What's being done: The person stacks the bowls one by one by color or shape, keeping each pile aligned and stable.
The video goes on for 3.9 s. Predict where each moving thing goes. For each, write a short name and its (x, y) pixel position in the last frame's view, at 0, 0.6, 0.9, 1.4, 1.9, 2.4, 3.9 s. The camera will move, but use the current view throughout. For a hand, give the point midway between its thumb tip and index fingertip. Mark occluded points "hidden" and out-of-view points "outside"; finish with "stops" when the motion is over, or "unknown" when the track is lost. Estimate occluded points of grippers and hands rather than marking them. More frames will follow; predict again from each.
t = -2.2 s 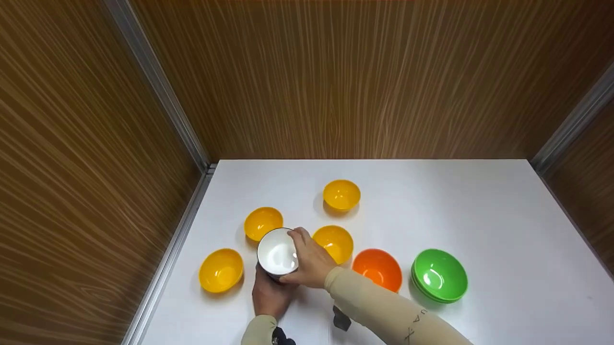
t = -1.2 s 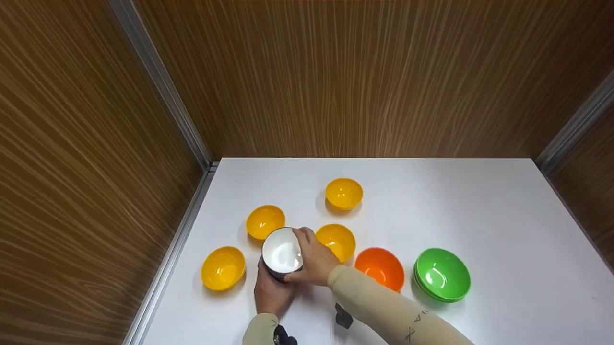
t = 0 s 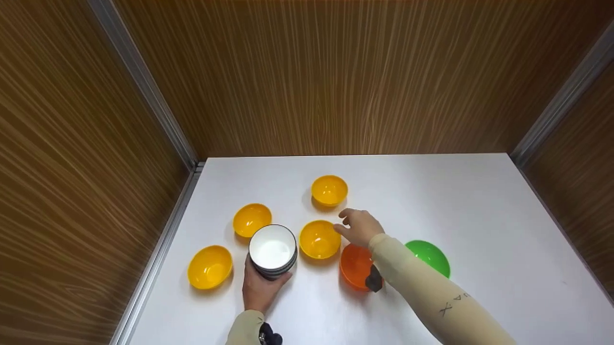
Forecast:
left hand: (276, 258) (291, 283) (318, 276) (324, 250) (326, 243) (326, 241) unknown

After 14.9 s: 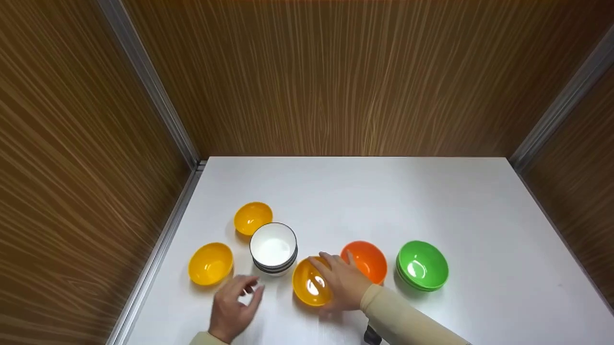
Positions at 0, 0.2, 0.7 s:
left hand: (267, 279) (242, 259) unknown

